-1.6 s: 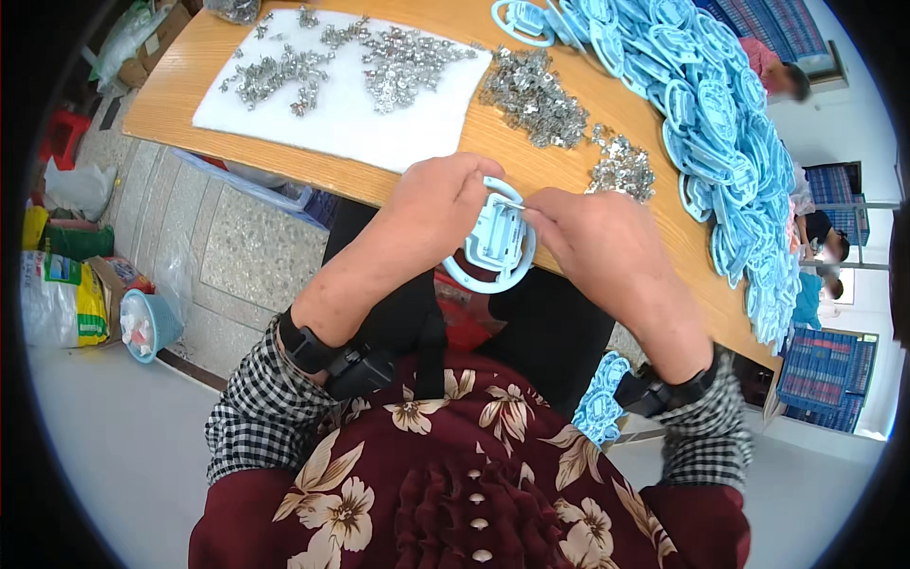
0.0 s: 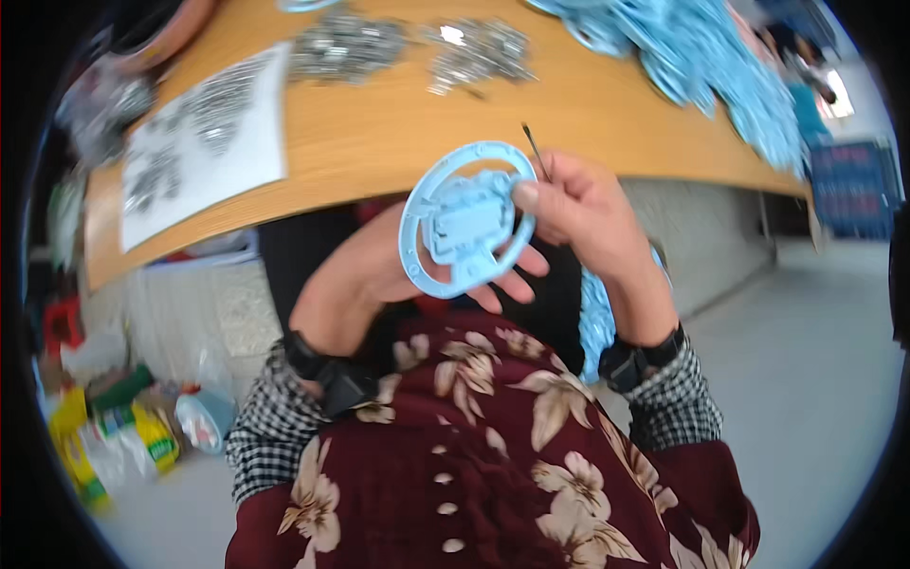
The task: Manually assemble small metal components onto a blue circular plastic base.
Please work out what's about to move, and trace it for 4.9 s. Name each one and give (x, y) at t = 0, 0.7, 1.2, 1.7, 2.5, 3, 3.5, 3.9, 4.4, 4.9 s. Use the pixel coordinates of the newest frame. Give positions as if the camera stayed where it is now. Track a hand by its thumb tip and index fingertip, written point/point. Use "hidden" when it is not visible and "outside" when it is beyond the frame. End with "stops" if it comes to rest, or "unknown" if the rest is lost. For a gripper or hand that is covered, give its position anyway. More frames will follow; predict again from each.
light blue circular plastic base: (468, 219) (671, 323) hidden hidden hidden hidden hidden hidden hidden hidden
light blue circular plastic base: hidden hidden hidden hidden outside (444, 148) (441, 156) (424, 180) (374, 213) (393, 209)
small thin screwdriver: (536, 154) (690, 325) (704, 318) hidden hidden (469, 211) (493, 109) (511, 130) (497, 77) (503, 96)
left hand: (475, 205)/(522, 213) (494, 229)/(501, 234) (510, 222)/(514, 228) (520, 209)/(525, 207) (427, 151)/(447, 155) (394, 123)/(444, 131) (395, 145)/(428, 135) (387, 152)/(415, 143) (344, 165)/(373, 162) (370, 157)/(395, 167)
right hand: (532, 185)/(519, 200) (682, 325)/(686, 333) (699, 316)/(695, 318) (660, 109)/(652, 109) outside (487, 197)/(459, 138) (502, 127)/(503, 117) (473, 146)/(460, 154) (496, 88)/(496, 74) (505, 102)/(511, 96)

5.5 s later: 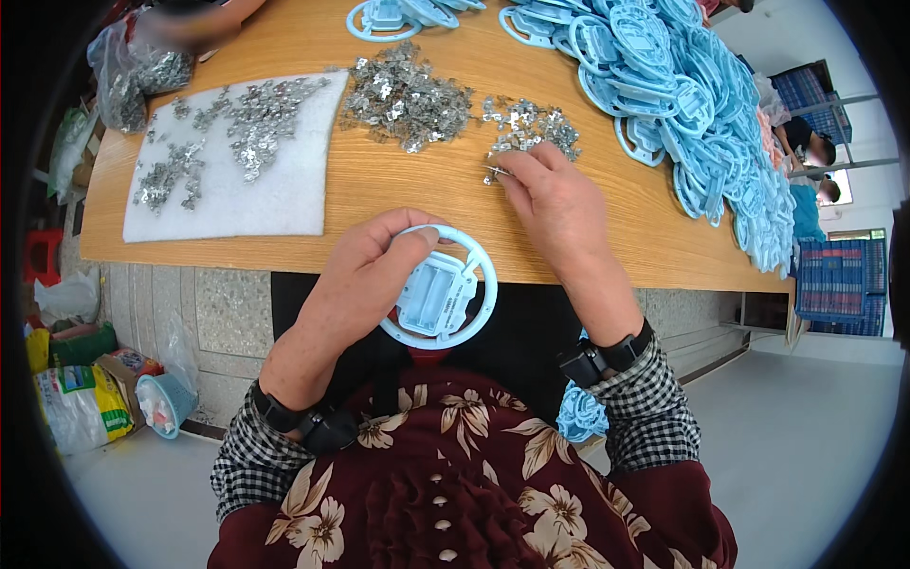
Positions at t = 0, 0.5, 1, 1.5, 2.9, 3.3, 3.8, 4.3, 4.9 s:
light blue circular plastic base: (437, 286) (446, 283) (449, 280) (454, 194) (447, 254) (446, 253) (450, 254) (461, 260) (460, 260)
small thin screwdriver: (502, 172) (501, 206) (524, 199) (540, 221) (497, 227) (500, 226) (487, 233) (545, 223) (544, 231)
small metal contact clip: (492, 176) (479, 208) (490, 232) (498, 248) (484, 226) hidden hidden hidden hidden
left hand: (429, 237)/(445, 243) (460, 216)/(463, 222) (477, 223)/(471, 233) (400, 165)/(416, 148) (445, 236)/(436, 198) (448, 231)/(436, 195) (447, 231)/(435, 198) (453, 237)/(448, 202) (438, 228)/(455, 210)
right hand: (511, 178)/(512, 165) (498, 217)/(510, 201) (499, 235)/(509, 238) (509, 248)/(503, 252) (493, 235)/(497, 223) (490, 236)/(495, 223) (502, 246)/(492, 220) (530, 225)/(527, 205) (535, 228)/(519, 200)

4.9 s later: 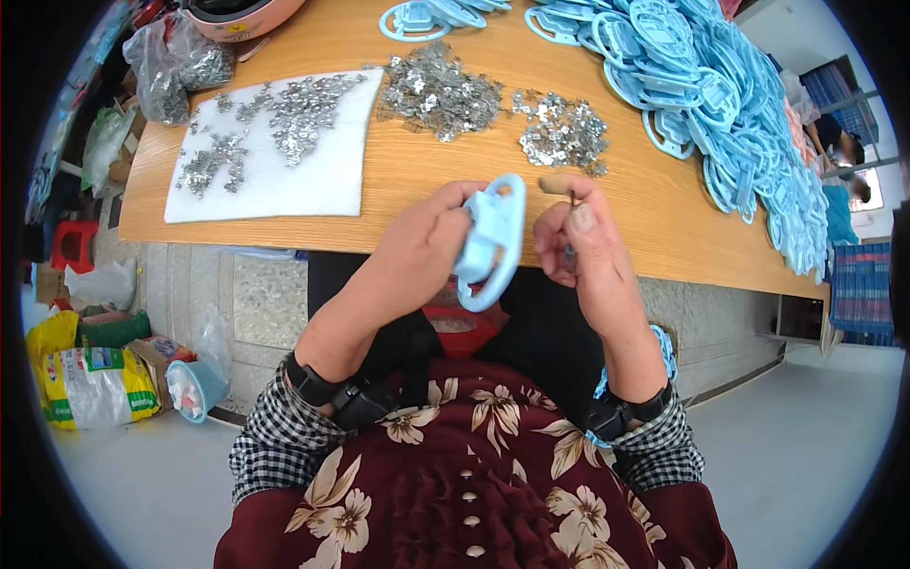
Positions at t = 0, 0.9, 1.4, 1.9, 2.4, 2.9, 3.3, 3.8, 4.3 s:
light blue circular plastic base: (491, 242) (455, 222) (472, 209) (508, 201) (373, 250) (371, 260) (368, 245) (427, 233) (463, 224)
small thin screwdriver: (572, 213) (505, 239) (481, 201) (457, 165) (435, 132) (356, 111) (365, 100) (498, 133) (518, 178)
small metal contact clip: hidden hidden hidden hidden hidden (346, 127) (353, 143) (467, 178) (490, 199)
left hand: (469, 210)/(487, 195) (466, 211)/(500, 208) (486, 197)/(508, 178) (463, 200)/(485, 183) (358, 220)/(368, 204) (356, 220)/(375, 213) (332, 181)/(356, 174) (420, 207)/(420, 179) (457, 208)/(447, 181)
right hand: (561, 209)/(547, 185) (509, 247)/(491, 207) (513, 250)/(496, 201) (518, 250)/(527, 217) (433, 145)/(429, 143) (354, 129)/(366, 122) (354, 139)/(368, 142) (477, 173)/(488, 178) (496, 204)/(505, 206)

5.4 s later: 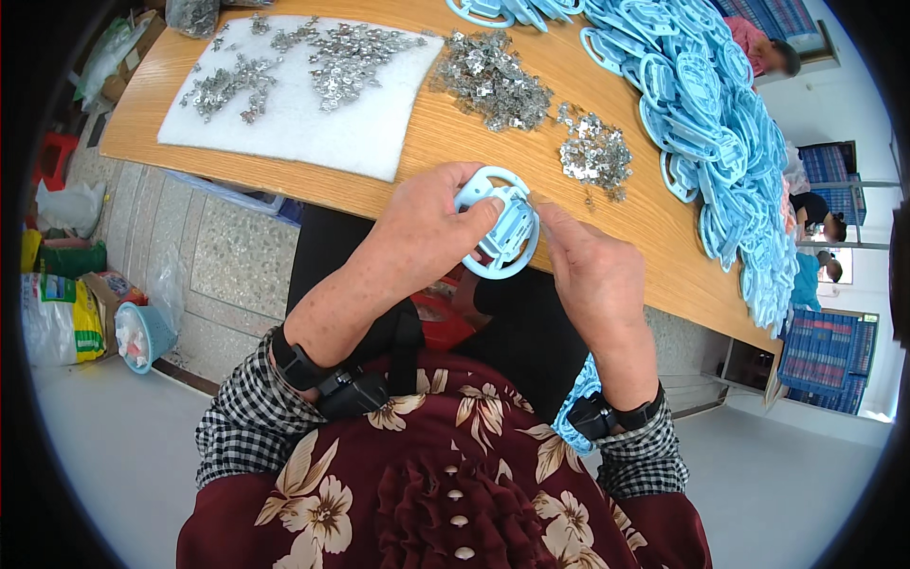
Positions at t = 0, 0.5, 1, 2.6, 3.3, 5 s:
light blue circular plastic base: (496, 222) (496, 224) (498, 218) (500, 278) (468, 283) (482, 238)
small thin screwdriver: (535, 208) (558, 202) (580, 197) (580, 193) (534, 143) (526, 216)
small metal contact clip: hidden hidden hidden hidden (514, 154) (512, 210)
left hand: (494, 205)/(495, 191) (495, 208)/(497, 197) (494, 203)/(500, 181) (483, 240)/(511, 223) (459, 226)/(486, 223) (493, 176)/(496, 189)
right hand: (554, 236)/(546, 205) (563, 225)/(546, 189) (565, 218)/(573, 205) (573, 201)/(570, 194) (527, 160)/(535, 148) (523, 221)/(533, 212)

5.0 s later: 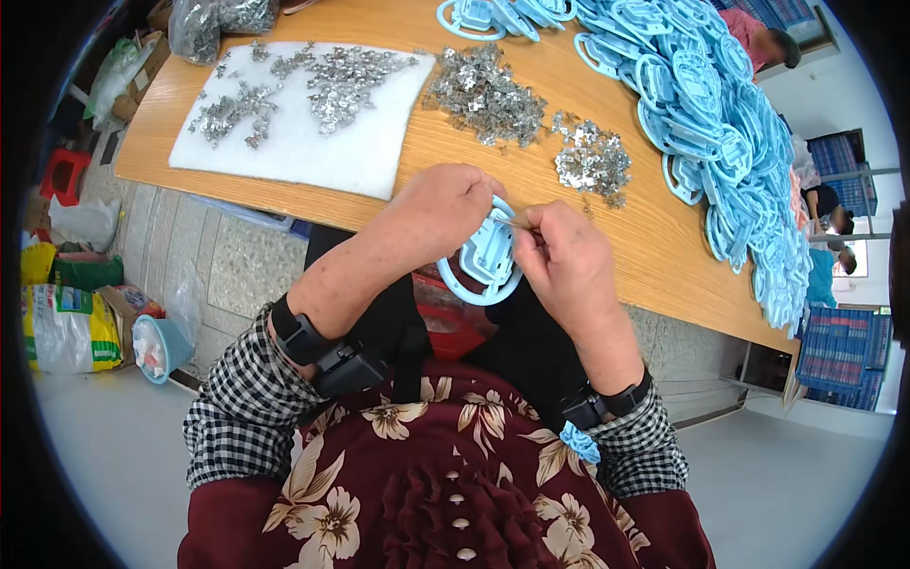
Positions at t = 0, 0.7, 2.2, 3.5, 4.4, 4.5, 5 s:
light blue circular plastic base: (481, 250) (485, 254) (500, 283) (520, 268) (631, 390) (622, 400) hidden
small thin screwdriver: (520, 228) (521, 227) (569, 228) (602, 272) (649, 393) (632, 403) hidden
left hand: (487, 189)/(493, 202) (490, 192)/(494, 204) (493, 249)/(519, 216) (513, 249)/(557, 296) (579, 313)/(569, 312) (583, 320)/(571, 318) (600, 302)/(596, 297)
right hand: (518, 232)/(528, 223) (517, 234)/(525, 224) (542, 233)/(522, 243) (575, 284)/(553, 285) (639, 392)/(640, 401) (629, 406)/(633, 411) (589, 384)/(586, 392)

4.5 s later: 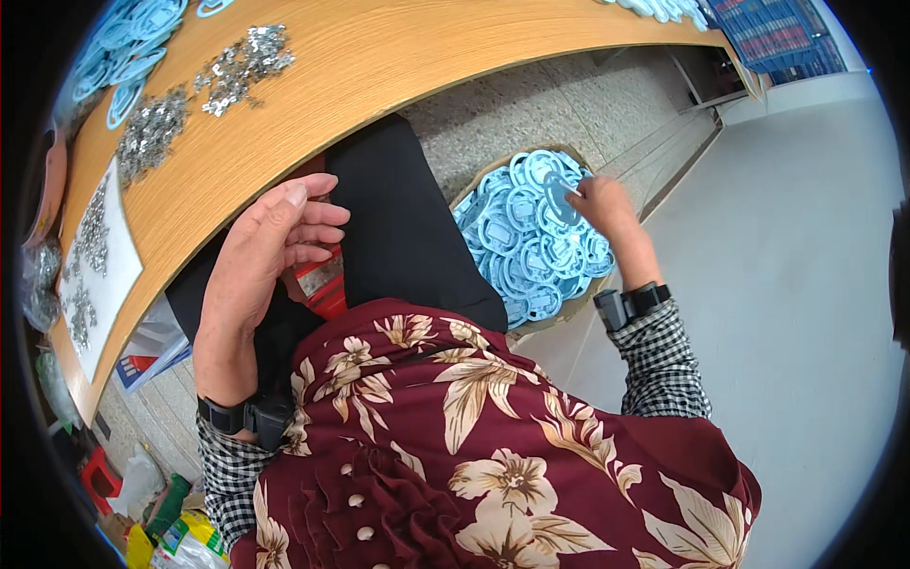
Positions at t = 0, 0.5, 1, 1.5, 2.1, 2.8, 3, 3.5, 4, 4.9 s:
light blue circular plastic base: hidden hidden (156, 13) (156, 13) (164, 13) (323, 140) (277, 153) (276, 180) (279, 176) (296, 146)
light blue circular plastic base: hidden hidden (139, 52) (179, 22) (177, 47) stops
small thin screwdriver: (572, 191) hidden hidden hidden hidden (373, 62) (339, 65) (324, 57) (328, 46) (321, 44)
left hand: (295, 184)/(329, 185) (283, 156)/(306, 150) (170, 56)/(150, 36) (204, 31)/(191, 23) outside/(155, 15) (277, 107)/(290, 91) (248, 126)/(273, 115) (253, 147)/(278, 143) (263, 114)/(278, 120) (280, 81)/(280, 86)
right hand: (569, 196)/(581, 198) (496, 211)/(507, 219) (388, 47)/(397, 54) (375, 50)/(388, 59) (376, 41)/(387, 54) (337, 90)/(331, 106) (316, 81)/(318, 86) (327, 67)/(334, 56) (320, 71)/(324, 66) (314, 74)/(323, 75)

